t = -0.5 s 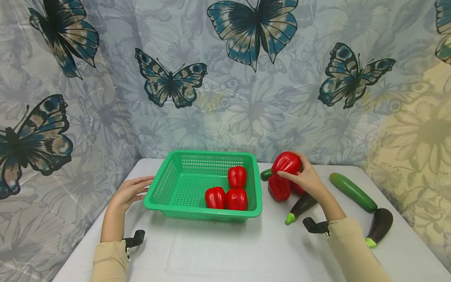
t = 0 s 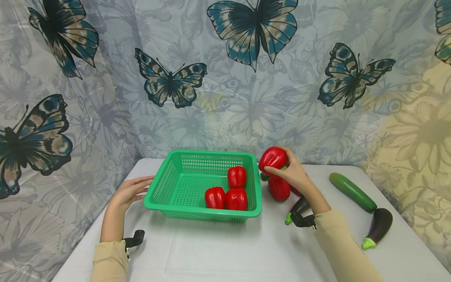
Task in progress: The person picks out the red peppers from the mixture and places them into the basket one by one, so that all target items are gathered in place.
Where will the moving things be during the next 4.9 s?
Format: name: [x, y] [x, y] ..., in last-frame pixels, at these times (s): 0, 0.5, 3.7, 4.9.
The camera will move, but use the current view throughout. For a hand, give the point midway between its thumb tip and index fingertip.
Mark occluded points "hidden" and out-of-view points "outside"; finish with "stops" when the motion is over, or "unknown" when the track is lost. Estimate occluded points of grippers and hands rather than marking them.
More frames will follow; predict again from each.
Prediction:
red bell pepper: [273, 160] [258, 153] [217, 175] hidden
right hand: [283, 156] [266, 150] [222, 174] unknown

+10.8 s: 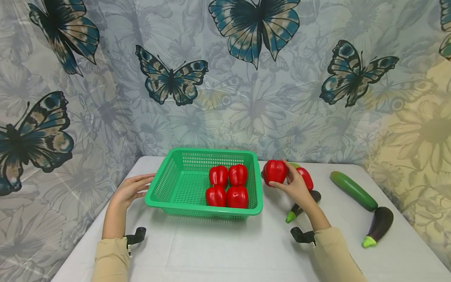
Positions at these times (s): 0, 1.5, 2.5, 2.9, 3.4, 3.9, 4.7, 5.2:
red bell pepper: [275, 172] [251, 151] [229, 147] [221, 151] [210, 159] [203, 168] [199, 178] [196, 184]
right hand: [288, 171] [264, 150] [239, 144] [232, 147] [221, 155] [212, 164] unknown

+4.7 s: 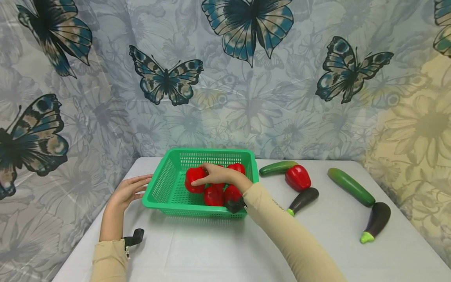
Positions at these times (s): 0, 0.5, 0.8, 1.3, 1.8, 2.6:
red bell pepper: [196, 178] [194, 184] [193, 188] [192, 192] [191, 194] [190, 195]

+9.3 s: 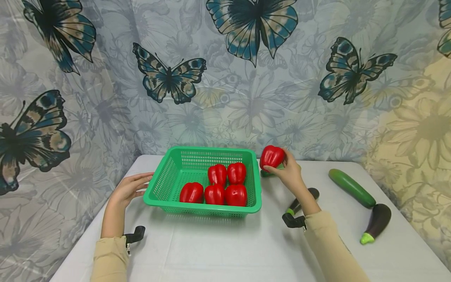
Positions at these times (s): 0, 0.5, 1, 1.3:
red bell pepper: [272, 157] [263, 151] [249, 145] [243, 142]
right hand: [285, 157] [276, 150] [261, 144] [255, 141]

